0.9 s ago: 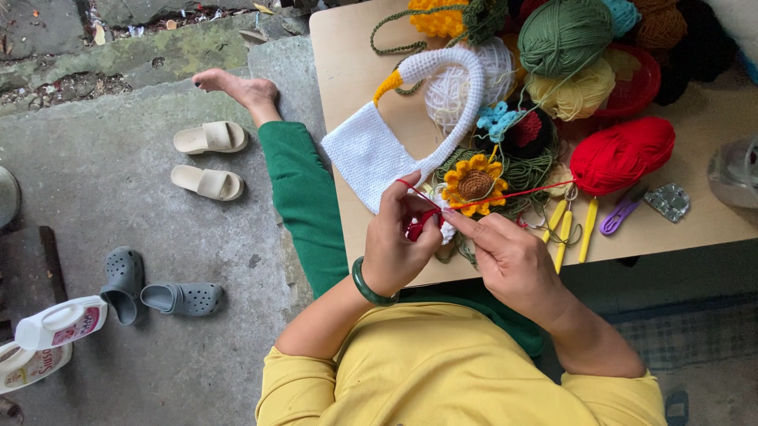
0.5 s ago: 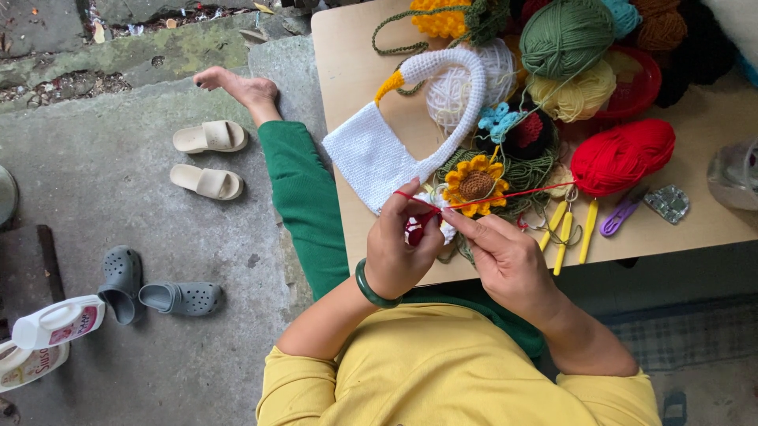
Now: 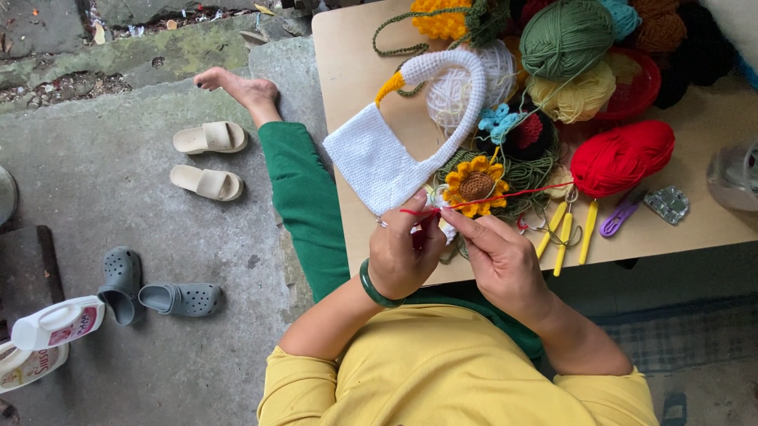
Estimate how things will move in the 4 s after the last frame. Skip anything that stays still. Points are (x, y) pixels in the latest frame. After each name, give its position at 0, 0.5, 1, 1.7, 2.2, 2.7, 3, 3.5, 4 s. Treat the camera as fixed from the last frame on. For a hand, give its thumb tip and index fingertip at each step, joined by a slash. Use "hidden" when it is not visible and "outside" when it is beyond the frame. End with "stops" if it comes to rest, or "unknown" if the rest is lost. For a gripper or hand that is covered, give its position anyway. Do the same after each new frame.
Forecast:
small red crochet piece: (420, 233) (417, 228) (426, 219) (434, 215) (423, 221) (413, 219) (423, 222) (428, 227) (421, 228)
yellow-handled crochet hook: hidden (450, 227) (452, 224) (455, 221) (454, 221) (459, 222) (471, 237) (467, 231) hidden
left hand: (431, 217)/(421, 195) (431, 215)/(405, 184) (433, 216)/(396, 160) (433, 214)/(435, 174) (439, 222)/(420, 166) (429, 222)/(423, 169) (441, 226)/(438, 174) (439, 226)/(434, 176) (429, 226)/(427, 182)
right hand: (467, 236)/(446, 212) (454, 229)/(444, 206) (456, 223)/(437, 206) (459, 226)/(446, 204) (458, 226)/(454, 213) (471, 230)/(458, 223) (476, 240)/(462, 223) (472, 235)/(455, 217) (478, 240)/(444, 219)

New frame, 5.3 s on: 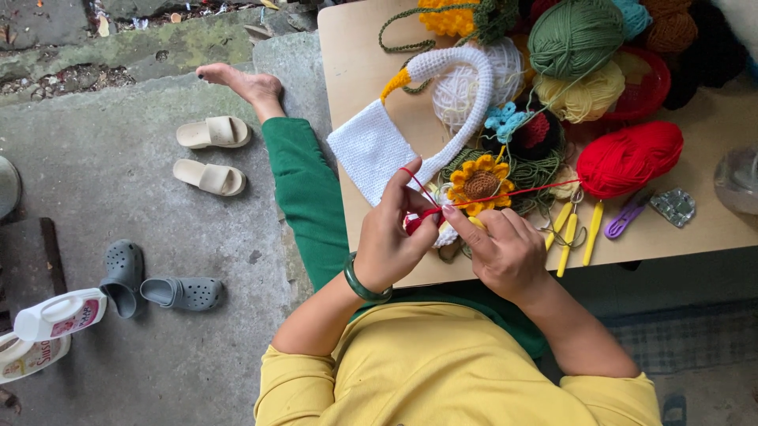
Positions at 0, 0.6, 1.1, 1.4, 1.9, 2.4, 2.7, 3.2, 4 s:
small red crochet piece: (420, 220) (443, 224) (425, 222) (420, 218) (427, 215) (433, 220) (427, 221) stops
yellow-handled crochet hook: (474, 220) (466, 225) (467, 217) (470, 219) (478, 237) (474, 231) hidden hidden hidden
left hand: (429, 219)/(414, 159) (448, 224)/(445, 186) (444, 224)/(430, 165) (437, 222)/(431, 166) (437, 219)/(436, 167) (448, 222)/(442, 169) (441, 221)/(433, 169) (432, 220)/(423, 175) (434, 212)/(428, 188)
right hand: (479, 228)/(446, 209) (470, 226)/(462, 207) (472, 228)/(465, 219) (478, 232)/(468, 222) (484, 240)/(474, 228) (476, 232)/(465, 210) (480, 236)/(456, 220) (476, 237)/(446, 215) (470, 232)/(444, 208)

